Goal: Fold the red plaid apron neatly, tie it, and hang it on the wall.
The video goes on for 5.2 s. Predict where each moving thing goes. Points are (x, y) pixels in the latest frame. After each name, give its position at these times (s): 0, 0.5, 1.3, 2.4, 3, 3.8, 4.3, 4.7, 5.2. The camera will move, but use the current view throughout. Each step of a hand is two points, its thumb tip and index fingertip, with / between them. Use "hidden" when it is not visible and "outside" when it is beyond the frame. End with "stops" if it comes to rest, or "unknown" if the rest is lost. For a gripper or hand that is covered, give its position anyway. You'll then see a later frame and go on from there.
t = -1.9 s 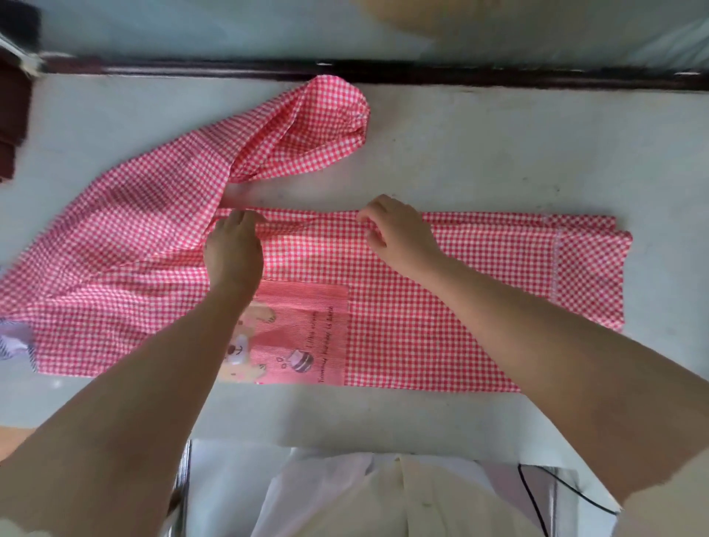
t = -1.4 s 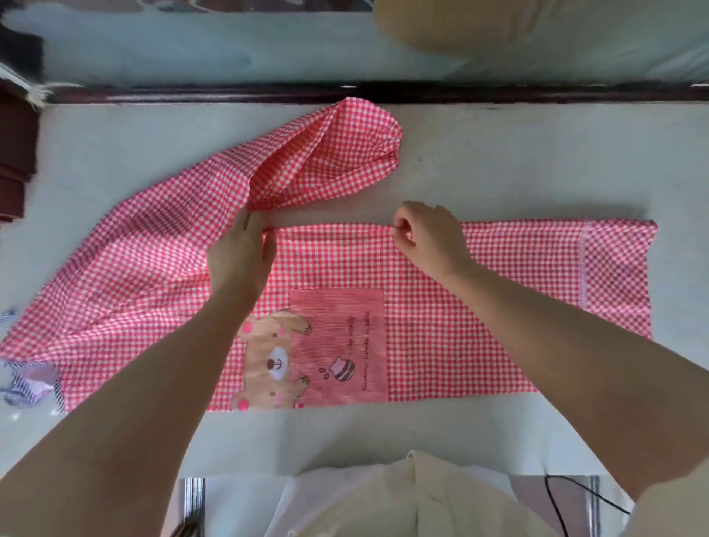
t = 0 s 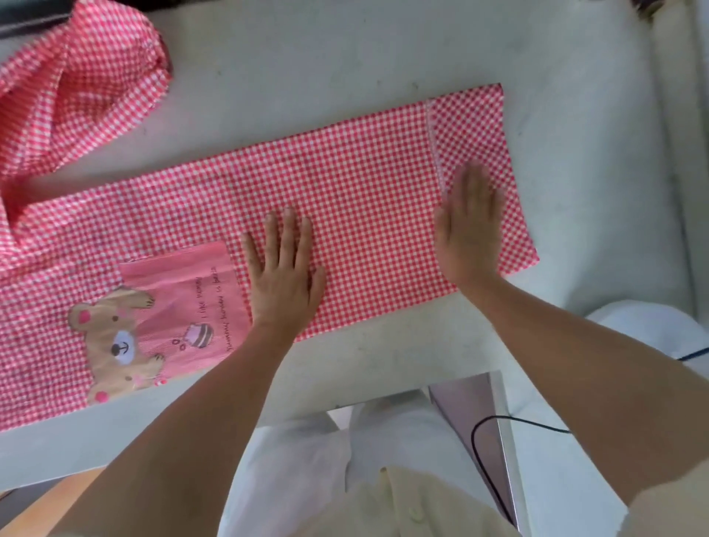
red plaid apron: (177, 266) (177, 266) (177, 266) (120, 266) (121, 249) (131, 273) (157, 281) (148, 294) (161, 284)
left hand: (321, 261)/(298, 219) (261, 272)/(236, 236) (110, 345)/(91, 308) outside outside outside (124, 349)/(133, 300) (89, 338)/(95, 325) outside
right hand: (442, 202)/(467, 169) (410, 222)/(414, 186) (172, 299)/(179, 254) (33, 113)/(61, 124) (45, 92)/(20, 83) (121, 186)/(131, 167) (87, 269)/(189, 231) (110, 268)/(93, 249) (266, 295)/(282, 293)

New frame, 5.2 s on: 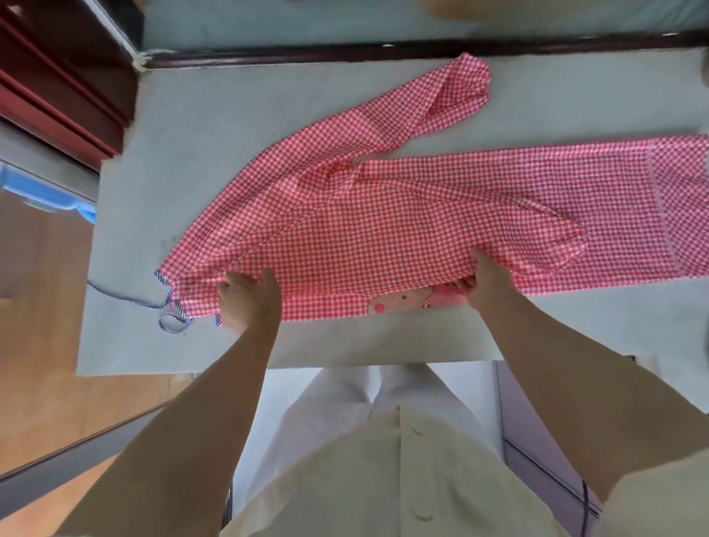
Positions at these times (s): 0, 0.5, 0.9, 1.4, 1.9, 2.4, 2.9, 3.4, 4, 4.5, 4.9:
red plaid apron: (399, 221) (399, 217) (401, 225) (398, 230) (407, 221) (416, 229) (423, 228) (422, 229) (395, 218) (386, 227) (383, 217)
left hand: (262, 274)/(247, 284) (233, 264)/(237, 259) (247, 299)/(250, 298) (257, 300)/(262, 310) (377, 290)/(362, 284) (393, 306)/(367, 280) (392, 313)/(387, 305) (364, 271)/(350, 247) (297, 250)/(281, 225) (294, 147)/(287, 133) (310, 111)/(309, 140)
right hand: (465, 250)/(469, 255) (479, 208)/(478, 205) (462, 266)/(465, 262) (473, 275)/(479, 265) (469, 246)/(469, 247) (546, 268)/(542, 266) (565, 266)/(571, 263) (481, 228)/(485, 214) (354, 220)/(353, 192) (410, 117)/(431, 113) (413, 96)/(417, 86)

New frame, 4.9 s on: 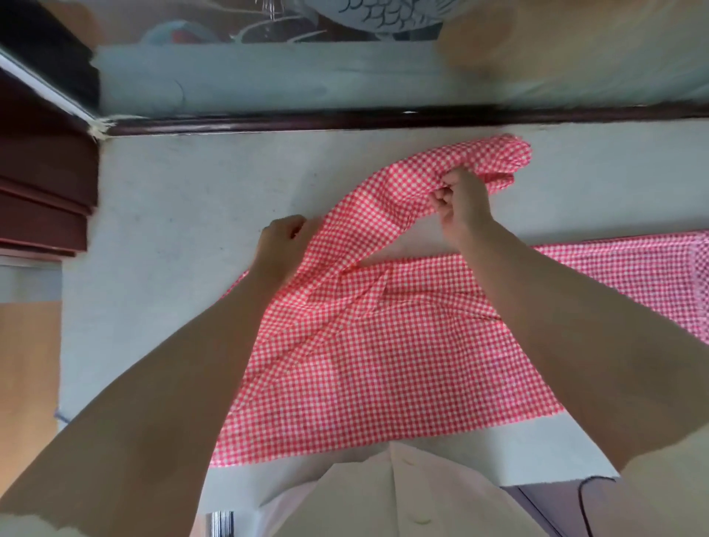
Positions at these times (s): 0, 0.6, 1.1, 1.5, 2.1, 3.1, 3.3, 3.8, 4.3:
red plaid apron: (404, 332) (450, 354) (467, 342) (466, 354) (460, 349) (468, 351) (467, 350) (458, 362) (458, 362)
left hand: (318, 215)/(317, 242) (405, 326)/(400, 339) (419, 349)/(395, 330) (461, 415)/(468, 399) (290, 393)/(275, 410) (297, 434)/(288, 429) (287, 444)/(287, 440) (328, 424)/(317, 387) (279, 416)/(255, 362)
right hand: (440, 187)/(448, 183) (470, 325)/(463, 322) (446, 383)/(440, 367) (486, 335)/(495, 315) (516, 374)/(532, 380) (551, 367)/(563, 357) (537, 380)/(540, 370) (471, 385)/(491, 360) (347, 386)/(367, 343)

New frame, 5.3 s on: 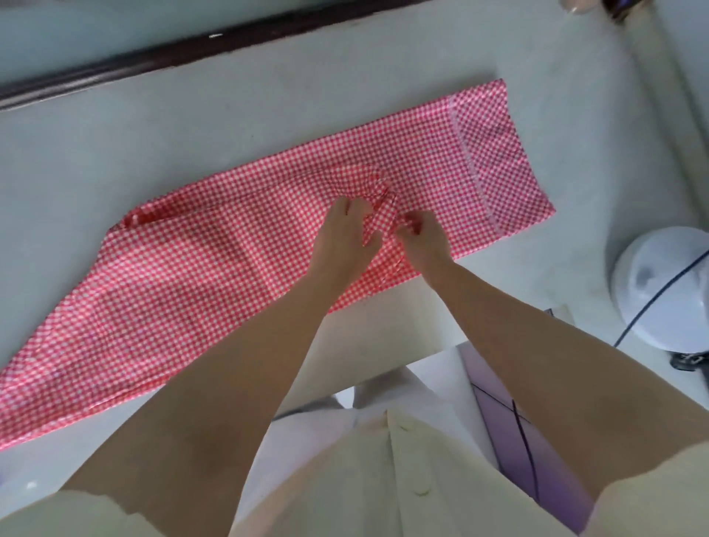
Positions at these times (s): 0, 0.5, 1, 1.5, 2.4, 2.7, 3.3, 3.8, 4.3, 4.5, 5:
red plaid apron: (271, 255) (286, 241) (284, 249) (277, 251) (271, 253) (271, 253) (242, 271) (243, 269) (344, 219) (358, 215) (407, 198)
left hand: (374, 231)/(364, 214) (333, 208)/(338, 216) (397, 262)/(386, 258) (342, 278)/(307, 238) (252, 324)/(228, 296) (214, 362)/(205, 333) (65, 409)/(82, 409) (52, 379)/(40, 383) (277, 278)/(278, 264) (326, 276)/(314, 250) (293, 233)/(258, 248)
right hand: (396, 227)/(403, 216) (376, 200)/(385, 197) (398, 188)/(400, 213) (378, 224)/(393, 210) (284, 270)/(277, 227) (251, 305)/(238, 269) (188, 358)/(161, 318) (177, 344)/(163, 302) (256, 226)/(252, 233) (306, 211)/(318, 202) (416, 196)/(429, 192)

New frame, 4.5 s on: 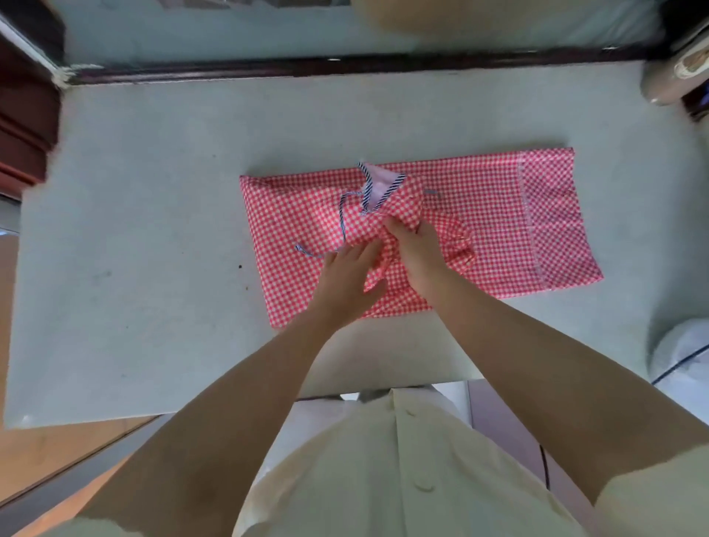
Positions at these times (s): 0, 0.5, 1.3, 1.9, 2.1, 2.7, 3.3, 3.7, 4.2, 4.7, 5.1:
red plaid apron: (415, 235) (466, 230) (298, 215) (306, 212) (318, 219) (339, 283) (343, 277) (345, 249) (348, 229) (348, 223) (350, 234)
left hand: (382, 276)/(376, 253) (362, 233)/(323, 240) (246, 319)/(230, 328) (203, 287)/(197, 311) (224, 308)/(205, 295) (269, 386)/(255, 378) (276, 322)/(272, 307) (279, 281)/(272, 278) (294, 246)/(285, 234) (341, 294)/(348, 265) (326, 334)/(323, 290)
right hand: (381, 215)/(389, 212) (476, 228)/(487, 229) (275, 224)/(294, 220) (324, 284)/(327, 275) (354, 278)/(357, 274) (400, 355)/(403, 340) (419, 311)/(415, 298) (410, 275)/(406, 280) (410, 244)/(416, 244) (373, 272)/(370, 240) (397, 304)/(393, 281)

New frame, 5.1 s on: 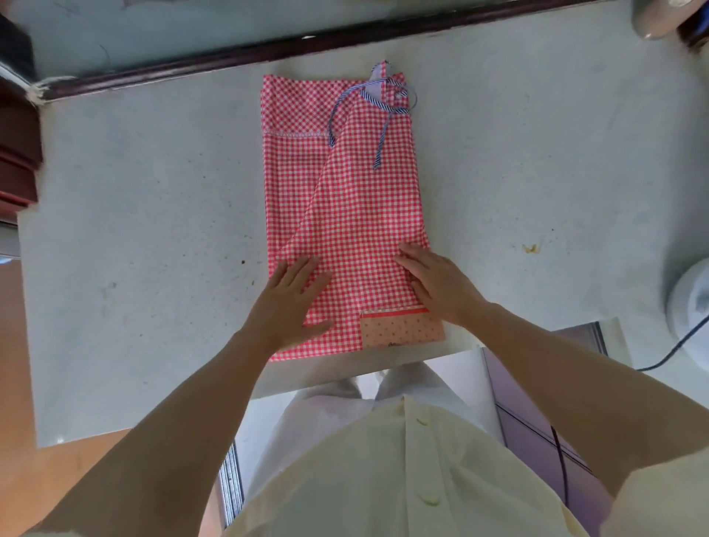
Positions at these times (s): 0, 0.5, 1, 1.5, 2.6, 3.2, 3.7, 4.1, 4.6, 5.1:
red plaid apron: (348, 216) (345, 251) (351, 265) (362, 271) (348, 247) (354, 229) (356, 236) (353, 239) (337, 248) (333, 226)
left hand: (336, 318)/(328, 276) (322, 398)/(335, 322) (319, 380)/(333, 350) (305, 418)/(308, 355) (321, 325)/(314, 310) (311, 281)/(306, 289) (306, 263)/(286, 250) (301, 265)/(280, 261) (391, 252)/(347, 227) (364, 269)/(354, 224)
right hand: (404, 280)/(397, 258) (402, 314)/(401, 287) (432, 363)/(415, 323) (453, 307)/(457, 326) (420, 272)/(434, 261) (429, 249)/(437, 241) (420, 235)/(429, 229) (417, 232)/(424, 229) (391, 271)/(401, 279) (421, 241)/(448, 261)

